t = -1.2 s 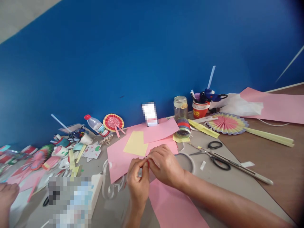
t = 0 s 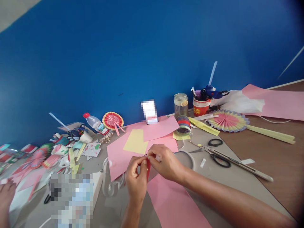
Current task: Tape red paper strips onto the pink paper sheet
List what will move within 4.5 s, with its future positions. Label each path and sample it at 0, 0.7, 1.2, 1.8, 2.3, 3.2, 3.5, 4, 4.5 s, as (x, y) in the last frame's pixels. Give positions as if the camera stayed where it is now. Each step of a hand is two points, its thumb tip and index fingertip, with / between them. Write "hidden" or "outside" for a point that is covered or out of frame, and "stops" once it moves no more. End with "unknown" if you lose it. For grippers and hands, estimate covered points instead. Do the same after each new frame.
red paper square: (148, 168) (150, 173) (149, 172) (148, 172) (145, 154) (146, 162) (145, 161) (149, 165) (151, 153)
white tape backing strip: hidden hidden hidden hidden hidden hidden (143, 155) (144, 147) (149, 145)
left hand: (144, 160)/(148, 161) (145, 162)/(148, 160) (145, 161)/(148, 161) (144, 160)/(147, 160) (144, 162)/(146, 156) (143, 163)/(147, 157) (139, 159)/(140, 158) (133, 154)/(132, 154) (133, 156)/(130, 154)
right hand: (152, 156)/(151, 161) (151, 158)/(149, 162) (154, 157)/(150, 162) (153, 156)/(148, 160) (151, 159)/(145, 163) (148, 159)/(150, 164) (150, 152)/(152, 158) (153, 148)/(154, 149) (156, 148)/(156, 148)

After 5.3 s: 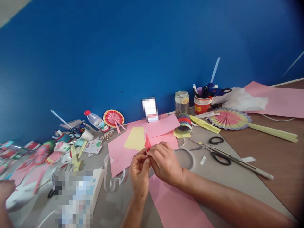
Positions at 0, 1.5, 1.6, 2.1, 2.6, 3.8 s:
red paper square: (148, 146) (146, 147) (146, 147) (149, 142) (145, 157) (147, 159)
left hand: (148, 158)/(146, 158) (142, 156)/(143, 155) (142, 156)/(142, 155) (143, 157)/(143, 149) (142, 156)/(142, 155) (143, 157)/(145, 158)
right hand: (152, 156)/(147, 157) (151, 158)/(142, 156) (151, 159)/(141, 158) (150, 158)/(140, 152) (149, 154)/(143, 154) (151, 155)/(141, 159)

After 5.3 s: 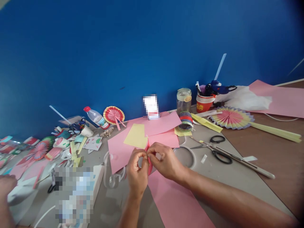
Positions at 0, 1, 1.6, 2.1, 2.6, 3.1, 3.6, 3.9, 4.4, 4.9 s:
red paper square: (149, 161) (151, 169) (150, 166) (150, 168) (149, 167) (149, 167) (149, 167) (150, 169) stops

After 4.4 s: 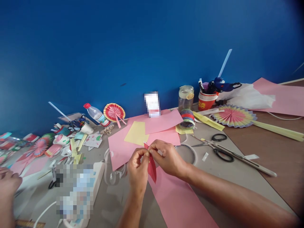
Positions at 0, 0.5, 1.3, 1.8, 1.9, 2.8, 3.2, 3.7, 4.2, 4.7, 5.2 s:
red paper square: (152, 166) (152, 168) (154, 169) (153, 170) (145, 161) (157, 175) (156, 175) (157, 172) (160, 169) stops
left hand: (147, 152)/(148, 155) (148, 154)/(150, 156) (148, 154)/(150, 156) (147, 155)/(149, 156) (148, 155)/(150, 157) (148, 152)/(150, 151) (150, 150)/(151, 150) (148, 150)/(149, 149) (148, 149)/(149, 148) (150, 149)/(152, 149) (150, 150)/(152, 148)
right hand: (153, 150)/(151, 155) (153, 152)/(152, 156) (152, 152)/(151, 155) (152, 152)/(151, 157) (152, 152)/(152, 156) (152, 145)/(152, 149) (155, 145)/(154, 149) (153, 151)/(151, 151) (155, 148)/(155, 151) (155, 148)/(154, 148) (156, 145)/(157, 149)

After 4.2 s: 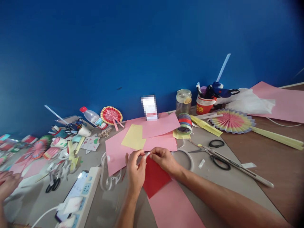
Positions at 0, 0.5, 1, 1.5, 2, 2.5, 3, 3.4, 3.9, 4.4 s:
red paper square: (155, 177) (155, 176) (155, 175) (152, 167) (142, 147) (143, 148) (143, 151) stops
white tape backing strip: (147, 155) (148, 154) hidden hidden hidden (147, 138) (149, 141) stops
left hand: (143, 156)/(145, 154) (145, 156)/(148, 156) (145, 156)/(148, 155) (145, 157)/(149, 155) (145, 158)/(147, 156) (147, 158)/(149, 159) stops

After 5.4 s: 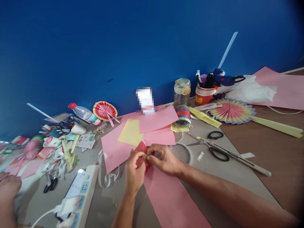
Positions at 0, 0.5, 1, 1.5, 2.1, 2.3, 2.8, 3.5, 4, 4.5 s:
red paper square: (143, 154) (150, 168) (153, 156) (150, 152) (153, 152) (152, 150) (159, 154) (156, 160) (153, 169) (158, 168)
white tape backing strip: (144, 149) (144, 155) (141, 153) (135, 152) (124, 151) (119, 149) (121, 145) stops
left hand: (144, 157)/(146, 159) (142, 156)/(143, 160) (138, 158)/(139, 161) (128, 157)/(130, 159) (111, 157)/(112, 158) (105, 155)/(106, 156) (117, 150)/(122, 145) (139, 153)/(138, 146) (146, 162)/(146, 156) (144, 166)/(136, 156)
right hand: (149, 156)/(148, 159) (150, 148)/(152, 151) (156, 137)/(158, 139) (159, 135)/(162, 137) (161, 131)/(163, 133) (160, 130)/(164, 133) (160, 133)/(164, 136) (156, 140)/(158, 141) (150, 152)/(152, 152) (152, 145)/(154, 145)

